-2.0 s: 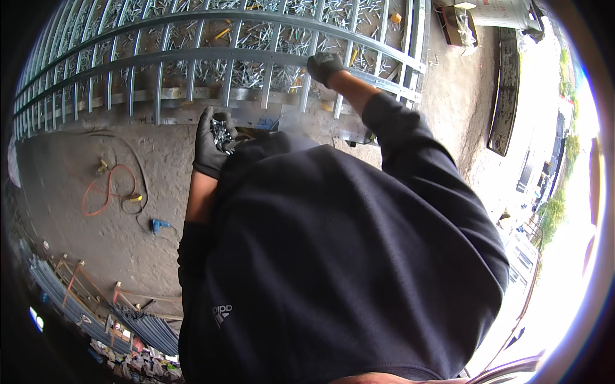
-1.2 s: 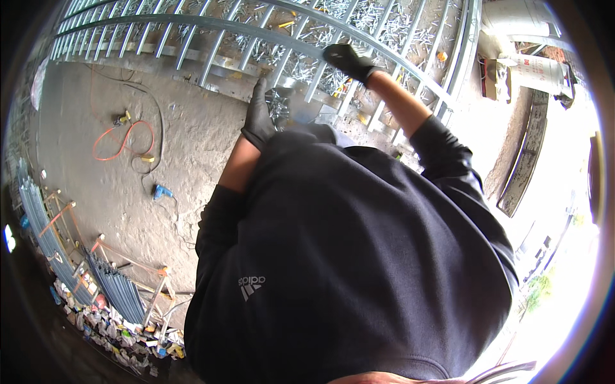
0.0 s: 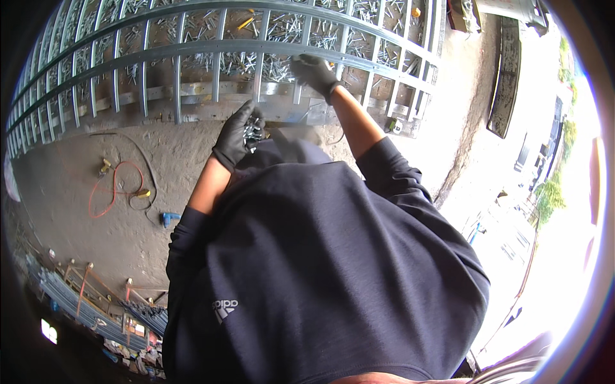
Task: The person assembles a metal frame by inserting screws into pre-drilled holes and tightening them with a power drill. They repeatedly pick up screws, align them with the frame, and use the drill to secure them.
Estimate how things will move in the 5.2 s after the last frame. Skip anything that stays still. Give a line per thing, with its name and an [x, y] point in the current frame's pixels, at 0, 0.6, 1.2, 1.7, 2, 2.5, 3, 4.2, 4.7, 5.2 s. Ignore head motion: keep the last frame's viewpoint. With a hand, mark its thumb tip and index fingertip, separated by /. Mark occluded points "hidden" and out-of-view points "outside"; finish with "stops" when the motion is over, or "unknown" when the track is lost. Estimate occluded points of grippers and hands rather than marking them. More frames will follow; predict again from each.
handful of silver screws: [252, 132] [213, 129] [216, 168] [181, 158] [157, 129] [167, 117] [161, 123] [144, 132] [132, 132] [124, 143]
left hand: [250, 102]/[258, 113] [205, 102]/[215, 109] [202, 141]/[214, 147] [168, 133]/[181, 141] [146, 99]/[167, 114] [169, 77]/[184, 89] [166, 92]/[175, 106] [136, 106]/[149, 112] [131, 106]/[142, 105] [125, 118]/[133, 121]
right hand: [288, 67]/[286, 68] [309, 49]/[313, 52] [304, 55]/[303, 50] [301, 45]/[308, 47] [307, 50]/[313, 53] [164, 103]/[174, 93] [239, 76]/[239, 75] [255, 40]/[264, 27] [137, 118]/[137, 108] [211, 56]/[208, 59]

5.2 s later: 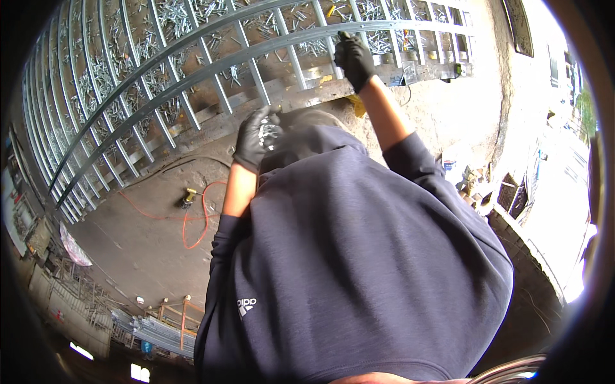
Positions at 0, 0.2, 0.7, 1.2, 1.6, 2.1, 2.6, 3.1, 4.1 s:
handful of silver screws: [268, 133] [239, 144] [246, 144] [250, 125] [258, 115] [271, 124] [271, 129] [263, 131] [260, 132]
left hand: [262, 109]/[273, 110] [231, 122]/[241, 121] [231, 124]/[241, 120] [238, 104]/[248, 102] [228, 95]/[264, 93] [256, 97]/[268, 93] [256, 107]/[266, 105] [246, 112]/[257, 107] [242, 114]/[252, 109]
right hand: [341, 37]/[336, 40] [338, 32]/[338, 33] [324, 25]/[321, 21] [315, 28]/[314, 27] [283, 51]/[277, 42] [267, 96]/[262, 93] [281, 43]/[283, 47] [293, 40]/[291, 36] [277, 43]/[279, 40]

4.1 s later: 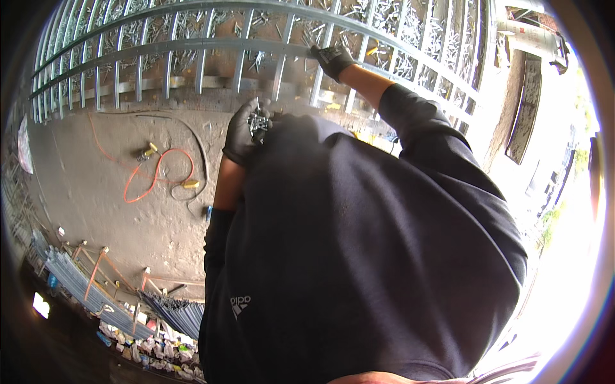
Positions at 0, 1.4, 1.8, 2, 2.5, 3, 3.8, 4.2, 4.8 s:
handful of silver screws: [258, 125] [262, 122] [250, 129] [240, 130] [193, 130] [175, 133] [163, 125] [150, 116] [139, 108]
left hand: [251, 100]/[262, 100] [257, 97]/[267, 98] [241, 105]/[254, 107] [230, 106]/[245, 110] [176, 104]/[197, 106] [166, 111]/[180, 113] [166, 99]/[175, 104] [154, 91]/[163, 96] [145, 83]/[153, 89]
right hand: [312, 53]/[314, 51] [290, 55]/[291, 56] [288, 50]/[293, 51] [289, 51]/[293, 52] [287, 44]/[294, 44] [191, 109]/[184, 102] [240, 54]/[239, 52] [256, 42]/[259, 44] [244, 44]/[261, 45]

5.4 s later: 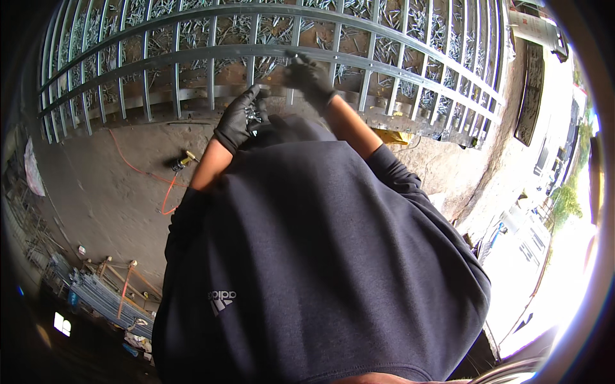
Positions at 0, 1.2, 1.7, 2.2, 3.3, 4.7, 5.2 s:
handful of silver screws: [254, 114] [248, 133] [245, 138] [208, 145] [175, 156] [236, 105] [245, 98]
left hand: [253, 88]/[264, 91] [236, 104]/[252, 108] [225, 111]/[254, 116] [205, 116]/[218, 118] [166, 130]/[174, 134] [239, 89]/[245, 88] [251, 83]/[254, 88]
right hand: [290, 65]/[286, 59] [294, 46]/[294, 46] [279, 48]/[284, 35] [223, 104]/[221, 102] [248, 44]/[251, 43] [271, 69]/[270, 74] [260, 69]/[264, 66]

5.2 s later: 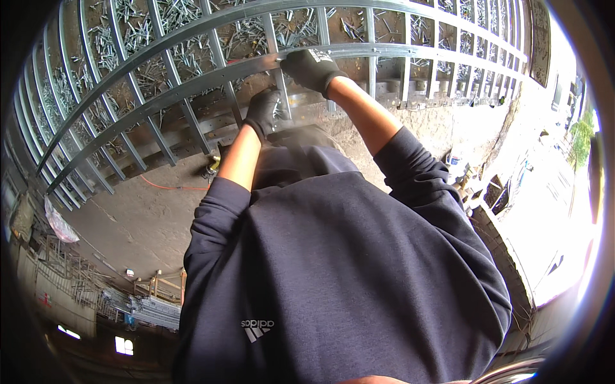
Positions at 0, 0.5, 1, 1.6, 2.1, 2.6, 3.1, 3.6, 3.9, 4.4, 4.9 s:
handful of silver screws: [277, 109] [277, 111] [264, 123] [246, 140] [252, 155] [254, 151] [254, 149] [235, 169] [221, 166] [214, 165] [201, 169]
left hand: [278, 91]/[283, 96] [279, 87]/[284, 91] [246, 85]/[262, 88] [233, 117]/[243, 118] [240, 135]/[248, 129] [244, 131]/[249, 127] [240, 129]/[250, 124] [204, 137]/[227, 131] [202, 141]/[213, 140] [211, 147]/[218, 144] [201, 153]/[209, 149]
right hand: [284, 73]/[286, 67] [276, 65]/[284, 64] [256, 112]/[256, 107] [251, 75]/[248, 73] [242, 57]/[245, 53] [231, 69]/[236, 65] [225, 72]/[233, 67] [222, 154]/[215, 148] [209, 131]/[205, 125] [196, 77]/[194, 72] [187, 79]/[187, 69]

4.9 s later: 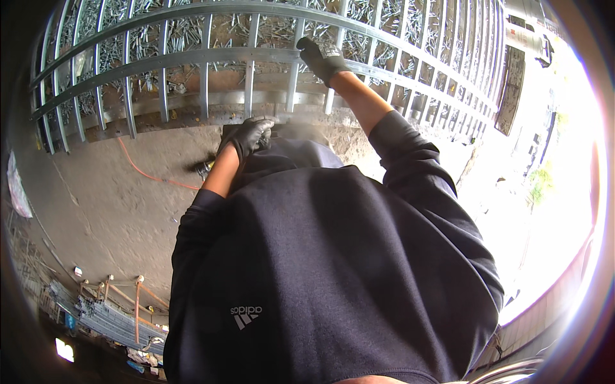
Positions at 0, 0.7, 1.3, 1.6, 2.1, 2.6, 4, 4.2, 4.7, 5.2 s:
handful of silver screws: [263, 139] [230, 150] [217, 144] [197, 122] [218, 122] [208, 137] [195, 139] [196, 141] [199, 132] [207, 137]
left hand: [271, 123]/[278, 122] [226, 120]/[233, 112] [210, 113]/[224, 111] [186, 91]/[213, 101] [212, 90]/[225, 100] [210, 106]/[219, 116] [195, 106]/[205, 114] [194, 110]/[203, 117] [187, 104]/[205, 108] [192, 105]/[205, 102]
right hand: [303, 51]/[299, 44] [286, 49]/[283, 47] [288, 51]/[295, 52] [266, 51]/[273, 45] [220, 98]/[220, 86] [268, 61]/[264, 57] [257, 55]/[261, 51] [253, 57]/[262, 54] [234, 47]/[246, 33] [199, 123]/[196, 114]

